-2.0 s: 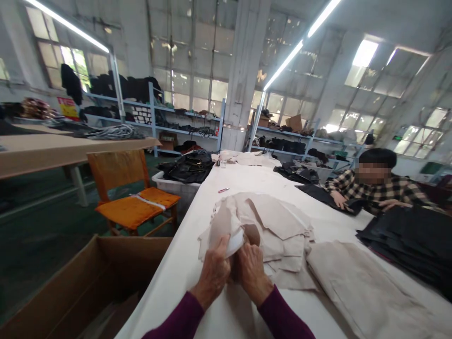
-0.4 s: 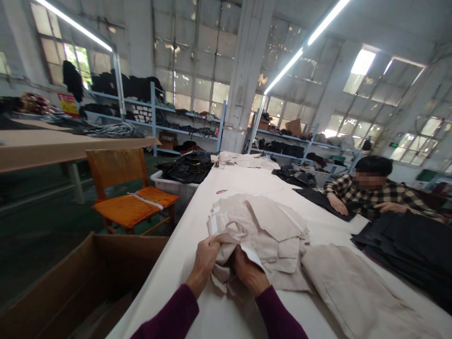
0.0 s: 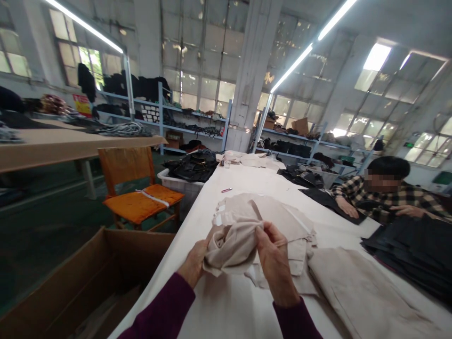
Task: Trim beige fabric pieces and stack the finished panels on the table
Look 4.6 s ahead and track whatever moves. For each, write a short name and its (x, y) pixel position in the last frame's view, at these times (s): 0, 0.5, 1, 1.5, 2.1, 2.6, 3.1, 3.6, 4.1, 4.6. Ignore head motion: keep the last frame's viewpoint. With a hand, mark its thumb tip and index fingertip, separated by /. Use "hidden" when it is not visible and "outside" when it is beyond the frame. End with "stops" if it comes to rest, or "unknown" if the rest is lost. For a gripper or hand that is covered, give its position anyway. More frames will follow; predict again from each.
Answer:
beige fabric piece with white trim: (232, 245) (257, 249) (229, 232) (238, 237) (232, 231) (233, 230) (220, 236) (220, 238) (222, 241) (223, 244)
left hand: (219, 233)/(221, 239) (227, 252)/(244, 236) (218, 235)/(220, 233) (235, 242)/(233, 243) (233, 245)/(229, 250) (229, 238)/(228, 237) (214, 242)/(213, 248) (228, 255)/(233, 259) unknown

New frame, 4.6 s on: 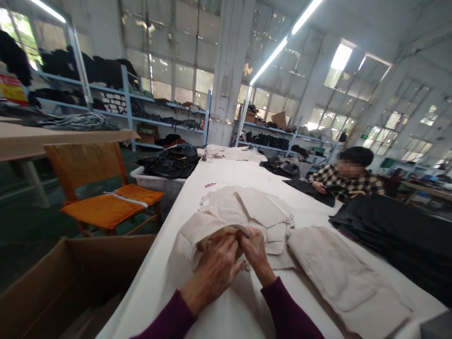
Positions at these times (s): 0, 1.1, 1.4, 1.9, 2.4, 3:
beige fabric piece with white trim: (208, 235) (244, 252) (249, 264) (247, 258) (259, 276) (259, 281)
left hand: (244, 263)/(244, 239) (244, 273)/(245, 273) (242, 258)/(245, 260) (240, 263)/(243, 265) (252, 275)/(250, 261) (245, 265)/(248, 270)
right hand: (240, 231)/(239, 240) (261, 221)/(264, 235) (268, 231)/(272, 244) (275, 250)/(264, 247) (273, 257)/(272, 261) (274, 279)/(275, 284)

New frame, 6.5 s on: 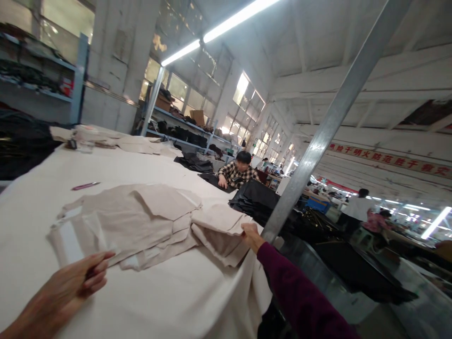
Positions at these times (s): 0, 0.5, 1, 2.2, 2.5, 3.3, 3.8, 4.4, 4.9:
beige fabric piece with white trim: (127, 218) (127, 218) (129, 218) (112, 251) (94, 256) (52, 297) (124, 260) (100, 268) (108, 266)
right hand: (239, 221)/(237, 223) (226, 224)/(229, 214) (196, 213)/(196, 212) (159, 246)/(161, 236) (165, 240)/(156, 260) (120, 265)/(110, 282) (169, 226)/(173, 223) (131, 238)/(129, 245) (134, 256)/(128, 245)

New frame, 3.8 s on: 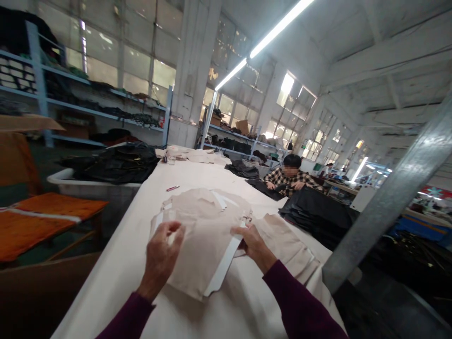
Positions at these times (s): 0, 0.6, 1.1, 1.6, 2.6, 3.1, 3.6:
beige fabric piece with white trim: (203, 254) (193, 257) (191, 259) (185, 261) (198, 255) (197, 250) (208, 248)
left hand: (190, 232)/(187, 231) (209, 250)/(210, 242) (204, 253)/(214, 240) (201, 243)/(197, 252) (197, 245)/(197, 247) (191, 237)/(192, 228) unknown
right hand: (231, 229)/(233, 227) (206, 236)/(204, 241) (206, 251)/(202, 240) (196, 256)/(196, 242) (214, 235)/(208, 230) (211, 235)/(207, 233) (217, 233)/(206, 233)

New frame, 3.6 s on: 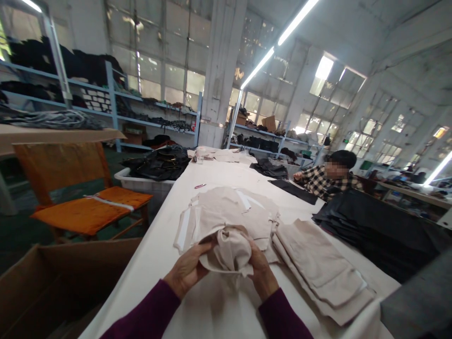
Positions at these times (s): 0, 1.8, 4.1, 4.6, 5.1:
beige fabric piece with white trim: (230, 250) (215, 244) (232, 237) (225, 239) (219, 240)
right hand: (238, 237)/(228, 236) (212, 259)/(213, 261) unknown

